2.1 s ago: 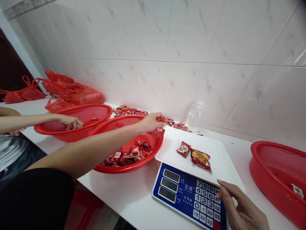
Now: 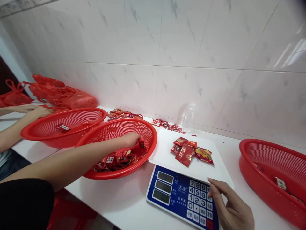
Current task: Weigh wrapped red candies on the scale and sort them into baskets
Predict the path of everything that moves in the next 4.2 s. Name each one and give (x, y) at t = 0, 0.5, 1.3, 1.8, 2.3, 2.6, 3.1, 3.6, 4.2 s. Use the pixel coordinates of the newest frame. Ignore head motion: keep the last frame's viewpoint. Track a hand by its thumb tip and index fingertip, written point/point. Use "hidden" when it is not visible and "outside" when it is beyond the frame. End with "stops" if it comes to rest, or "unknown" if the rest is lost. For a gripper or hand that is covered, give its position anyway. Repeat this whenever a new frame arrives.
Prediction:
red candy with cartoon print: hidden (166, 137) (184, 162) (185, 173) (192, 182) (187, 182) (172, 165) (175, 172) (174, 169)
left hand: (139, 143)/(139, 144) (168, 133)/(172, 130) (189, 154)/(190, 161) (183, 165)/(189, 164) (184, 188)/(194, 169) (182, 191)/(193, 169) (169, 166)/(178, 160) (171, 166)/(174, 172) (170, 176)/(176, 169)
right hand: (212, 187)/(208, 181) (213, 187)/(208, 181) (211, 188)/(206, 182) (211, 187)/(207, 183) (206, 191)/(206, 179) (202, 193)/(203, 178) (176, 174)/(175, 161) (173, 186)/(168, 162) (167, 181)/(170, 163)

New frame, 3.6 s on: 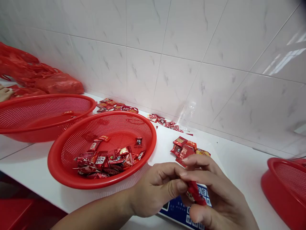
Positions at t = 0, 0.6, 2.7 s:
left hand: (190, 185)/(190, 191) (189, 199)/(190, 183) (183, 130)/(181, 128)
right hand: (194, 214)/(184, 179) (188, 208)/(186, 178) unknown

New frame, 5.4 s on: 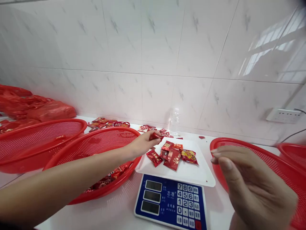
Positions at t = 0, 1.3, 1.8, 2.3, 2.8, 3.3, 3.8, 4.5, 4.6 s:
red candy with cartoon print: (155, 136) hidden hidden hidden (150, 196) (152, 196) (162, 205) (154, 184) (152, 184)
flat red candy with gold lettering: (154, 157) (154, 157) (154, 157) (154, 157) (154, 157) (154, 157) (154, 157) (161, 159) (153, 177)
bunch of red and yellow candy packets: (179, 157) (176, 149) (226, 150) (231, 173) stops
right hand: (217, 160)/(214, 158) (176, 147)/(176, 139) (226, 144)/(231, 140) (182, 150)/(183, 139) (160, 153)/(163, 150) (194, 145)/(201, 153) (192, 156)/(195, 151) (160, 166)/(159, 157) (154, 190)/(155, 171)

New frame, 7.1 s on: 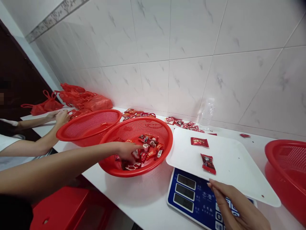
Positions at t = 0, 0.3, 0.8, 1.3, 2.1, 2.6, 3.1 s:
small orange candy: hidden hidden hidden hidden (179, 138) (185, 141) (185, 141)
red candy with white label: hidden hidden hidden hidden (189, 139) (209, 145) (209, 145)
left hand: (134, 164)/(144, 149) (147, 140)/(150, 135) (159, 158)/(165, 148) (156, 158)/(161, 149) (176, 130)/(176, 127) (158, 146)/(160, 141) (154, 134)/(158, 134)

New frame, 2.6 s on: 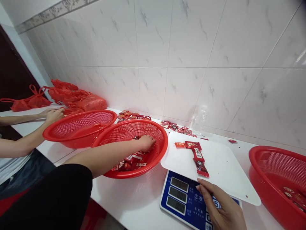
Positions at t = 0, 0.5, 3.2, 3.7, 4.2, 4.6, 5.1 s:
handful of red wrapped candies: hidden hidden hidden hidden (160, 124) (181, 141) (186, 188)
left hand: (153, 150)/(155, 145) (149, 138)/(153, 138) unknown
right hand: (202, 191)/(197, 182) (202, 191)/(196, 183) (190, 191)/(180, 180) unknown

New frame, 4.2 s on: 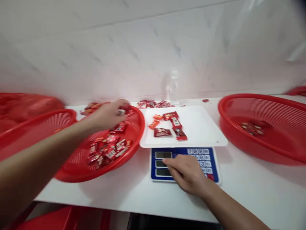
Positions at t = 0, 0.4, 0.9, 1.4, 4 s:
handful of red wrapped candies: (123, 110) (151, 120) (160, 166) hidden hidden
left hand: (125, 118)/(129, 107) (154, 123)/(159, 112) (167, 178)/(177, 138) (142, 138)/(142, 120) (123, 113)/(125, 107)
right hand: (171, 166)/(163, 162) (169, 166)/(162, 163) (165, 173)/(160, 157) (166, 172)/(160, 158) (167, 171)/(161, 166)

